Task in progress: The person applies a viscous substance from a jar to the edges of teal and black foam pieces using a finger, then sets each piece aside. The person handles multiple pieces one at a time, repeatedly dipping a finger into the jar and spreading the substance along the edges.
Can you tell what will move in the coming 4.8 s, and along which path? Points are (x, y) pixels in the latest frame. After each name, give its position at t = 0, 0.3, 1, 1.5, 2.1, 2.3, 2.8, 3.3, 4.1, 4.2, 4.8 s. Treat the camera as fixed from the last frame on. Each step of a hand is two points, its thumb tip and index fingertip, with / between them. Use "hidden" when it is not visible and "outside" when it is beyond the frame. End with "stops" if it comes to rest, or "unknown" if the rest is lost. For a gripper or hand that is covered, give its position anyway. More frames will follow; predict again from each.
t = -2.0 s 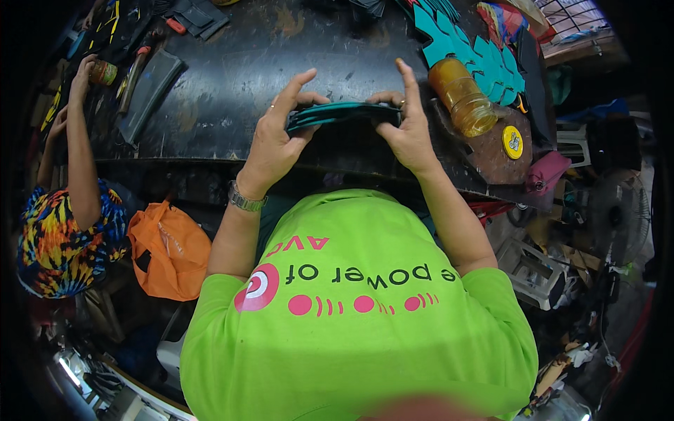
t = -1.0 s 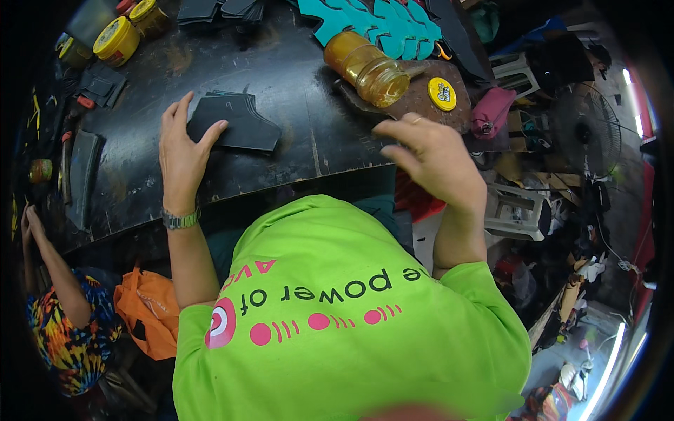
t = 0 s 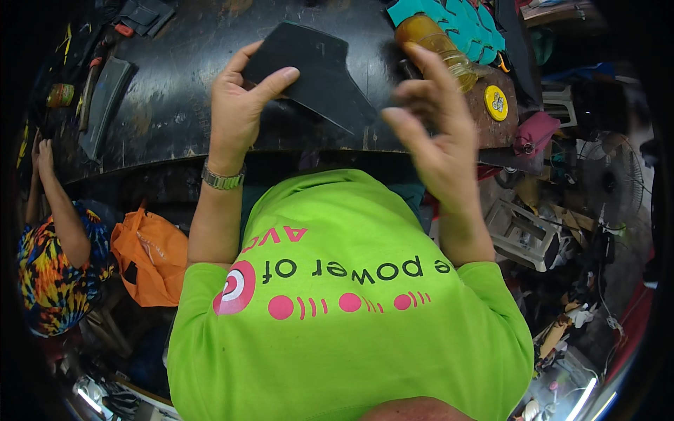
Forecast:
black and teal foam piece: (311, 74) (298, 75) (297, 77) (293, 77) (282, 70) (287, 69) (291, 62) (281, 60) (182, 17) (189, 13) (192, 10)
left hand: (292, 72)/(280, 44) (322, 97)/(328, 90) (324, 100)/(339, 94) (322, 94)/(335, 90) (309, 84)/(327, 86) (312, 88)/(328, 86) (326, 90)/(334, 89) (318, 85)/(325, 90) (168, 36)/(173, 34) (176, 31)/(190, 27) (222, 65)/(198, 49)
right hand: (388, 116)/(412, 52) (348, 115)/(368, 53) (354, 92)/(348, 52) (355, 100)/(340, 78) (355, 124)/(346, 110) (362, 125)/(350, 111) (365, 126)/(343, 121) (358, 137)/(363, 102) (336, 97)/(380, 36) (333, 97)/(371, 41) (344, 87)/(380, 43)

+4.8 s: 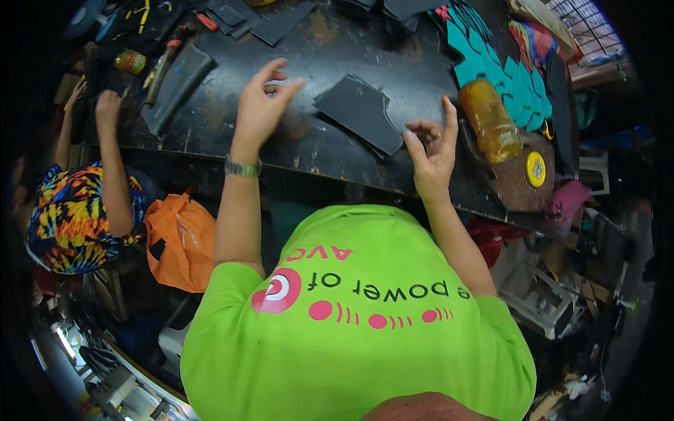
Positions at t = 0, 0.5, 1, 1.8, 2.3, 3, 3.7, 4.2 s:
black and teal foam piece: (359, 112) (363, 109) (382, 108) (403, 123) (406, 124) (399, 128) (383, 108) (376, 101)
left hand: (301, 87)/(279, 64) (345, 124)/(333, 87) (374, 125)/(377, 120) (410, 152)/(405, 157) (412, 152)/(413, 151) (409, 155)/(416, 153) (393, 133)/(400, 143) (389, 117)/(392, 133)
right hand: (406, 134)/(444, 99) (390, 146)/(427, 100) (403, 148)/(447, 106) (489, 183)/(494, 149) (501, 208)/(508, 173) (431, 161)/(436, 118) (431, 176)/(432, 149) (415, 186)/(402, 175)

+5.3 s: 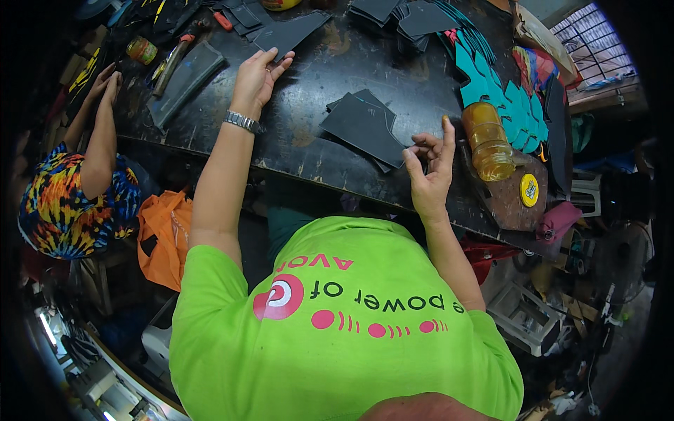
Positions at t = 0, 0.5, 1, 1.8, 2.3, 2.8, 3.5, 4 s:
black and teal foam piece: (361, 126) (361, 126) (363, 128) (420, 144) (423, 148) (417, 154) (413, 144) (410, 136)
left hand: (272, 49)/(277, 51) (281, 41)/(279, 46) (345, 137)/(331, 105) (405, 162)/(402, 178) (416, 166)/(400, 189) (414, 176)/(406, 191) (404, 162)/(413, 176) (404, 148)/(411, 164)
right hand: (404, 153)/(445, 118) (404, 155)/(442, 118) (393, 164)/(423, 122) (483, 204)/(489, 178) (496, 201)/(490, 185) (444, 173)/(445, 142) (439, 192)/(435, 178) (439, 196)/(429, 187)

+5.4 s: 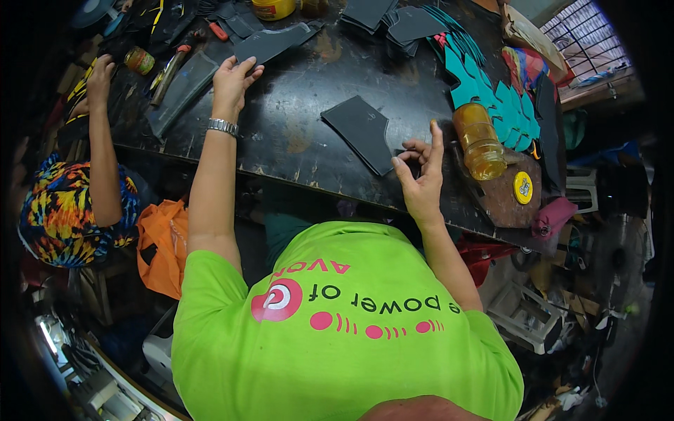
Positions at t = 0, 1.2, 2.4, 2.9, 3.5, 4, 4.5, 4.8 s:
black and teal foam piece: (272, 44) (283, 43) (284, 49) stops
black and teal foam piece: (359, 129) (359, 129) (396, 120) (413, 142) (397, 146) (400, 149) (400, 145) (397, 139)
left hand: (253, 57)/(249, 55) (263, 45)/(239, 45) (354, 118)/(352, 117) (388, 153)/(383, 137) (403, 173)/(411, 170) (401, 171)/(413, 161) (395, 161)/(408, 161) (395, 154)/(405, 162)
right hand: (395, 161)/(434, 121) (394, 164)/(429, 122) (472, 215)/(489, 171) (494, 201)/(540, 160) (433, 167)/(439, 136) (427, 169)/(424, 145) (420, 185)/(416, 173) (420, 194)/(418, 183)

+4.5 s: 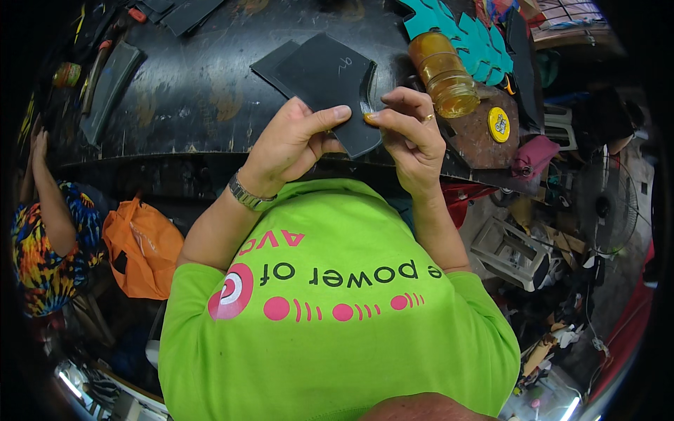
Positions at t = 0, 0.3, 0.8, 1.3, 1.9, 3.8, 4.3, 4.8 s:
black and teal foam piece: (329, 84) (324, 78) (313, 70) (327, 98) (182, 19) (210, 2) outside (196, 14)
black and teal foam piece: (274, 65) (274, 65) (274, 65) (274, 65) (274, 65) (274, 65) (274, 65) (310, 78)
left hand: (340, 106)/(357, 104) (339, 98)/(354, 106) (333, 87)/(345, 98) (327, 112)/(326, 95) (165, 41)/(162, 40) (216, 16)/outside (217, 8)/outside (299, 94)/(269, 50)
right hand: (377, 130)/(369, 116) (378, 140)/(372, 129) (367, 149)/(349, 148) (356, 132)/(396, 53) (350, 106)/(391, 58) (349, 109)/(387, 60) (349, 108)/(386, 58) (349, 122)/(349, 90)

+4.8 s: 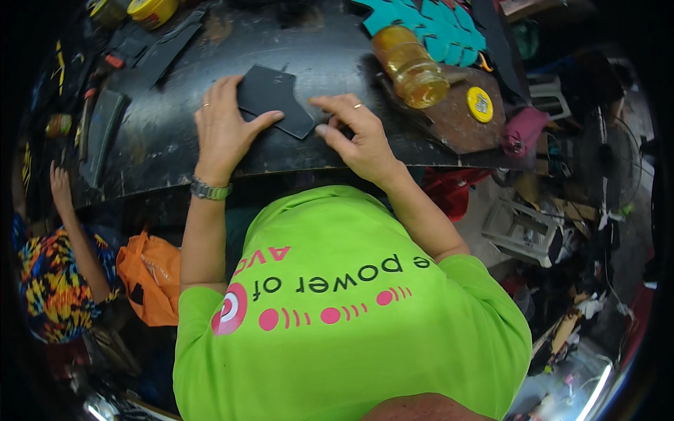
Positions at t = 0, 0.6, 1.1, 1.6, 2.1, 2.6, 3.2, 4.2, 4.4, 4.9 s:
black and teal foam piece: (273, 99) (273, 102) (260, 104) (246, 111) (235, 111) (223, 114) (216, 110) (226, 108) (224, 109) (202, 109)
left hand: (275, 112)/(240, 76) (276, 112)/(241, 72) (276, 109)/(244, 73) (280, 112)/(259, 71) (280, 115)/(263, 72) (271, 108)/(257, 70) (273, 104)/(275, 86) (297, 127)/(298, 106) (295, 125)/(298, 105) (283, 120)/(289, 101)
right hand: (325, 131)/(318, 100) (422, 149)/(427, 96) (429, 164)/(434, 102) (315, 117)/(325, 54) (302, 137)/(303, 73) (304, 139)/(289, 91) (312, 118)/(346, 59) (318, 106)/(308, 75) (318, 109)/(308, 80) (317, 121)/(301, 108)

